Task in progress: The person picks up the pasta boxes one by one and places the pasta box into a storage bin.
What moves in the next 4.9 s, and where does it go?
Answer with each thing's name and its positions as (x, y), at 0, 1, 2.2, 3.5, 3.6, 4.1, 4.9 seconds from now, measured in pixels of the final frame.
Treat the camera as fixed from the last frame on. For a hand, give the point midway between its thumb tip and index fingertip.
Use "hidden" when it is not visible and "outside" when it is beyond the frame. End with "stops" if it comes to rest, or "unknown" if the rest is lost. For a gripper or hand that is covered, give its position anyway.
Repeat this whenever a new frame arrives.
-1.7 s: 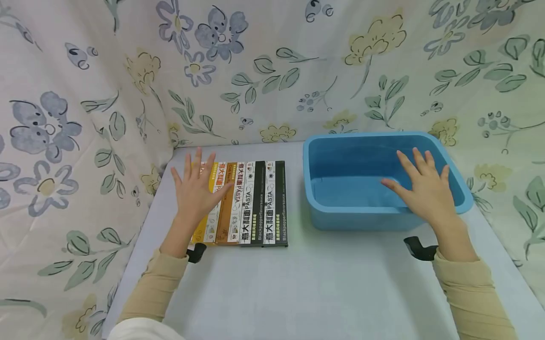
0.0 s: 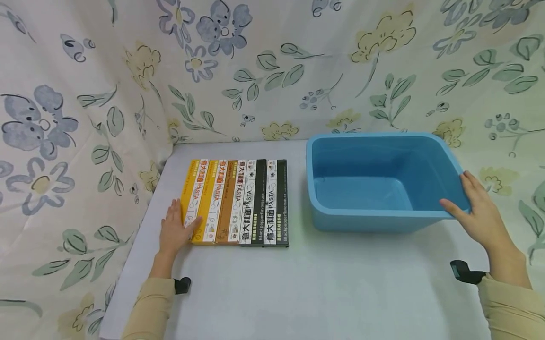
yellow pasta box: (193, 198) (191, 197) (189, 191) (244, 162) (248, 161) (281, 166) (339, 161)
left hand: (186, 210) (180, 216) (178, 209) (222, 188) (227, 188) (252, 191) (308, 175)

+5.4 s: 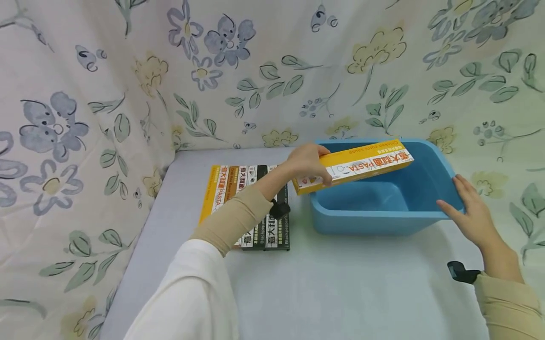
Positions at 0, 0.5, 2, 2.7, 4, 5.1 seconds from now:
yellow pasta box: (354, 164) (362, 178) (380, 199) (379, 206) (365, 207) (365, 207)
left hand: (333, 169) (347, 182) (384, 199) (383, 206) (327, 191) (240, 223)

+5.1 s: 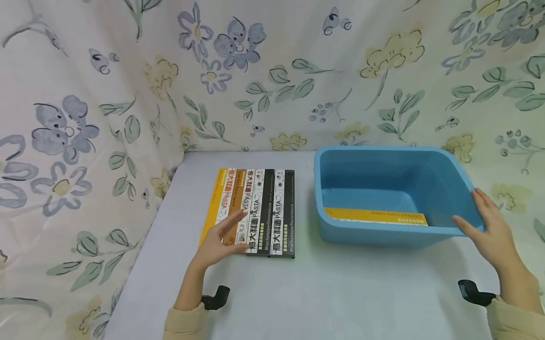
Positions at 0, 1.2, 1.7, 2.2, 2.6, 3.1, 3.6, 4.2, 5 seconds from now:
yellow pasta box: (219, 209) (220, 207) (218, 210) (213, 215) (213, 215) (212, 217) (210, 210) (225, 202) (255, 189)
left hand: (245, 229) (211, 239) (208, 242) (200, 246) (201, 246) (199, 248) (199, 244) (213, 235) (235, 226)

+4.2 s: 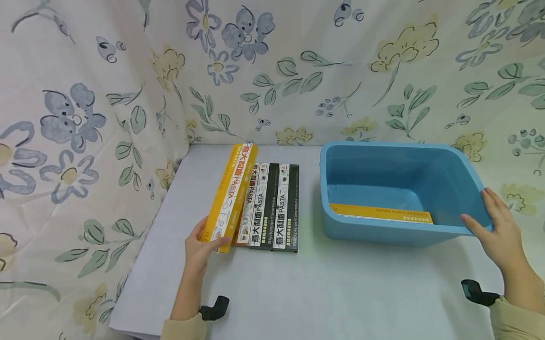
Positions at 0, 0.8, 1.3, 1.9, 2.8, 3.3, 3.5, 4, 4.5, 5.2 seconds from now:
yellow pasta box: (230, 195) (260, 183) (282, 179) (301, 165) (332, 166) (336, 163) (339, 162) (347, 158) (370, 158) (378, 178)
left hand: (217, 228) (239, 219) (257, 210) (272, 198) (294, 192) (299, 191) (300, 189) (306, 178) (325, 169) (341, 178)

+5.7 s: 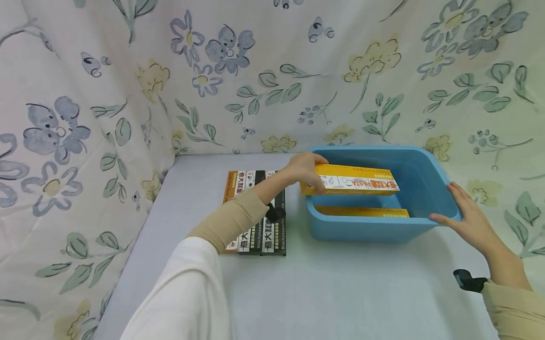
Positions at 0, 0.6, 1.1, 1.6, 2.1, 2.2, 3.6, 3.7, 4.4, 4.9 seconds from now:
yellow pasta box: (351, 180) (364, 184) (364, 183) (369, 187) (358, 198) stops
left hand: (326, 178) (347, 178) (348, 173) (357, 181) (371, 171) (373, 170) (334, 202) (328, 203) (264, 214) (234, 232)

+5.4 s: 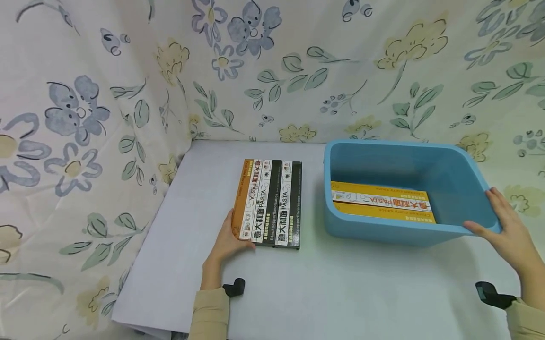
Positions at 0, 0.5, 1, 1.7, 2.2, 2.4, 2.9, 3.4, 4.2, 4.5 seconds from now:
orange-brown pasta box: (247, 200) (246, 200) (244, 200) (241, 200) (242, 194) (242, 186) (244, 178) (258, 173) (297, 172) (312, 176)
left hand: (243, 227) (239, 227) (237, 227) (233, 219) (233, 216) (233, 211) (235, 204) (245, 203) (271, 202) (279, 203)

